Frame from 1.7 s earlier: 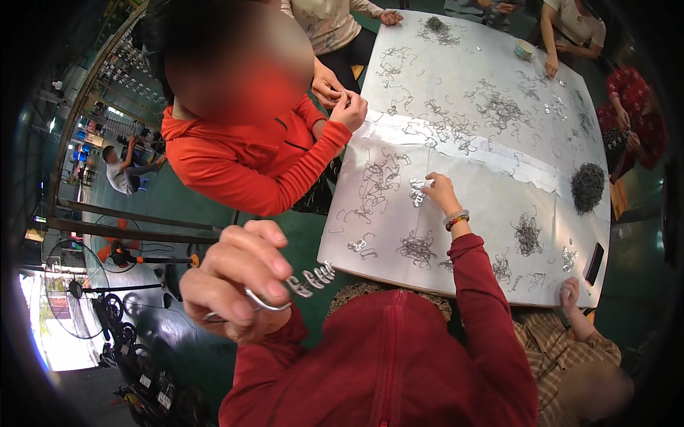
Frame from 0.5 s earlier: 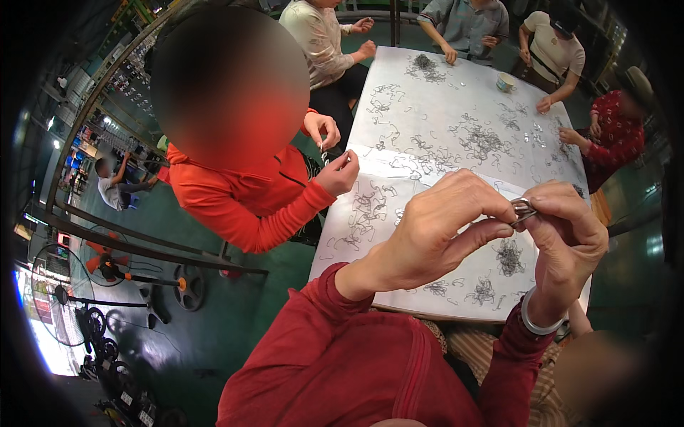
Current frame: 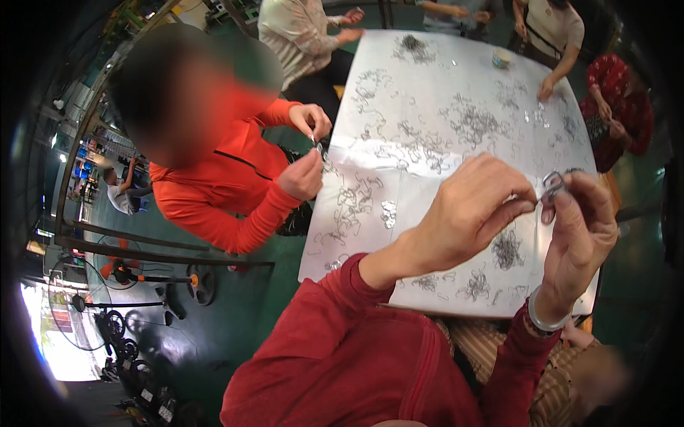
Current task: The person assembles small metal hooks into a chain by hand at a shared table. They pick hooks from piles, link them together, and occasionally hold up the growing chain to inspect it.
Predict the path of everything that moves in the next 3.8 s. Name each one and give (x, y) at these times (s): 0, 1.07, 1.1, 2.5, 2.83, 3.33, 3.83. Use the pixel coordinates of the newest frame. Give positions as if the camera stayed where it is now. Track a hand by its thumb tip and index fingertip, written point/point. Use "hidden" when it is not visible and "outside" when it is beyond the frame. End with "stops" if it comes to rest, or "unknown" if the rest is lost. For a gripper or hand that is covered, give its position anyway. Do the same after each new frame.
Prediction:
chain of metal hooks and buckles: (549, 190) (537, 146) (538, 148) (506, 163) (458, 180) (318, 257) (317, 328)
left hand: (523, 206)/(528, 194) (430, 177)/(428, 176) (429, 178)/(426, 178) (524, 145)/(520, 126) (479, 128)/(469, 109) (206, 314)/(197, 266) (203, 329)/(205, 299)
right hand: (562, 200)/(576, 172) (591, 132)/(595, 108) (593, 132)/(596, 107) (538, 154)/(540, 138) (545, 135)/(539, 101) (396, 220)/(390, 213) (434, 149)/(429, 149)

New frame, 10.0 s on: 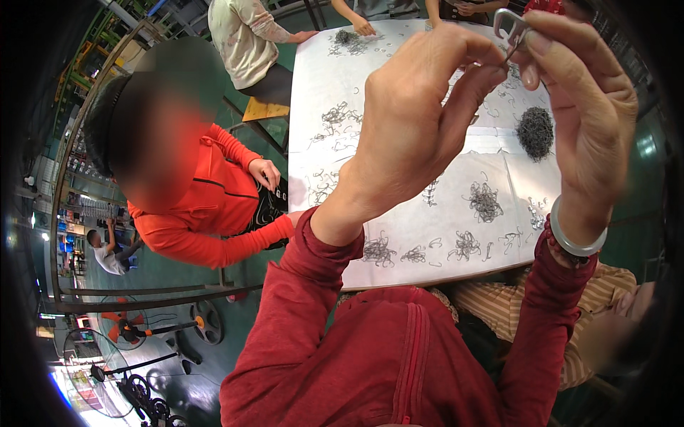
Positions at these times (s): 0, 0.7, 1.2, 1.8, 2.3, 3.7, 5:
chain of metal hooks and buckles: (511, 53) (556, 131) (558, 153) (513, 128) (495, 123) (396, 208) (420, 167)
left hand: (494, 80)/(488, 54) (398, 189)/(401, 184) (413, 120)/(415, 123) (545, 37)/(538, 5) outside (104, 203)/(96, 147) outside
right hand: (555, 53)/(532, 22) (632, 87)/(627, 63) (638, 104)/(629, 70) (578, 64)/(566, 32) (594, 58)/(583, 29) (473, 215)/(471, 213) (474, 235)/(474, 226)

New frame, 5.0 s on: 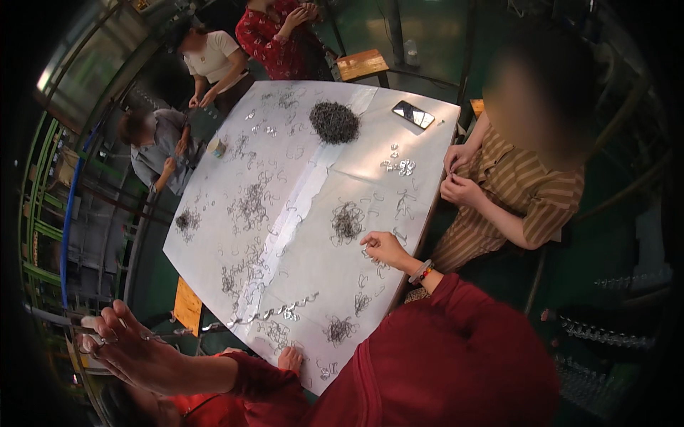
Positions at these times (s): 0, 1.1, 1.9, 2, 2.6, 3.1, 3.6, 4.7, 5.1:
chain of metal hooks and buckles: (219, 327) (236, 343) (237, 323) (236, 316) (222, 363) outside (481, 335) (483, 268) (461, 278)
silver metal buckle: (367, 252) (370, 250) (374, 253) (373, 251) (392, 273) (446, 258) (485, 315) hidden hidden
left hand: (97, 344)/(96, 330) (88, 367)/(84, 351) (88, 369)/(88, 353) (83, 362)/(86, 350) (109, 340)/(93, 304) outside (469, 348)/(468, 343) (477, 284)/(477, 277) (460, 291)/(451, 278)
right hand: (368, 250)/(363, 245) (373, 246)/(371, 245) (378, 256)/(375, 254) (378, 255)/(375, 253) (396, 277)/(395, 272) (454, 262)/(455, 256) (494, 317)/(497, 310) (488, 267)/(489, 263) (470, 272)/(469, 270)

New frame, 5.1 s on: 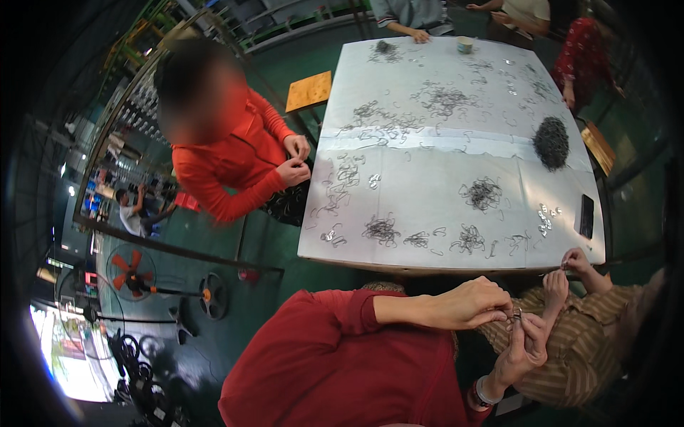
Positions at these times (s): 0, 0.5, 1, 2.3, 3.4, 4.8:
chain of metal hooks and buckles: (511, 317) (487, 303) (494, 309) (518, 295) hidden (491, 306)
left hand: (500, 322)/(508, 308) (452, 194)/(448, 198) (454, 188)/(455, 187) (513, 294)/(518, 286) (459, 285)/(465, 282) (477, 310)/(480, 305)
right hand: (516, 323)/(521, 321) (510, 328)/(516, 328) (516, 339)/(525, 337) (524, 301)/(526, 293) (387, 181)/(392, 181) (494, 310)/(498, 306)

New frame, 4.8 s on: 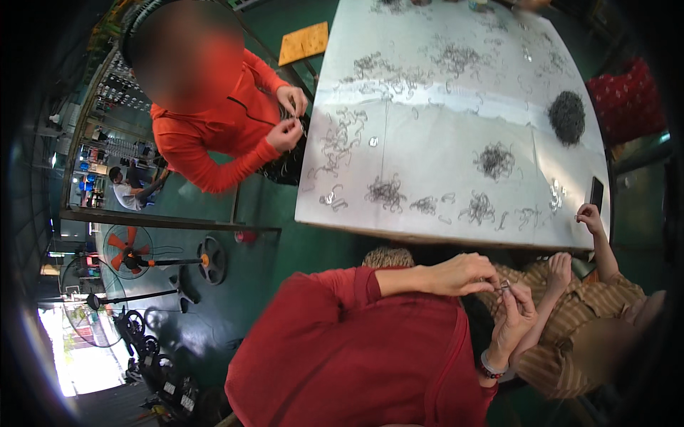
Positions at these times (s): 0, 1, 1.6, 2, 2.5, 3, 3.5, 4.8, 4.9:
chain of metal hooks and buckles: (502, 288) (485, 285) (502, 285) (510, 282) (538, 281) (568, 287) (557, 368) outside outside
small dark wire hook: hidden (420, 103) (449, 123) (534, 271) (543, 277) hidden hidden hidden hidden
left hand: (488, 292)/(491, 286) (412, 109)/(420, 102) (442, 126)/(447, 123) (524, 265)/(530, 259) (533, 279)/(539, 270) (573, 302)/(581, 291) (613, 297)/(619, 297) (565, 383)/(565, 381) (560, 389)/(561, 386)
right hand: (505, 293)/(509, 289) (505, 321)/(510, 321) (522, 320)/(531, 317) (521, 299)/(526, 294) (538, 284)/(543, 277) (562, 299)/(573, 294) outside/(591, 419) unknown

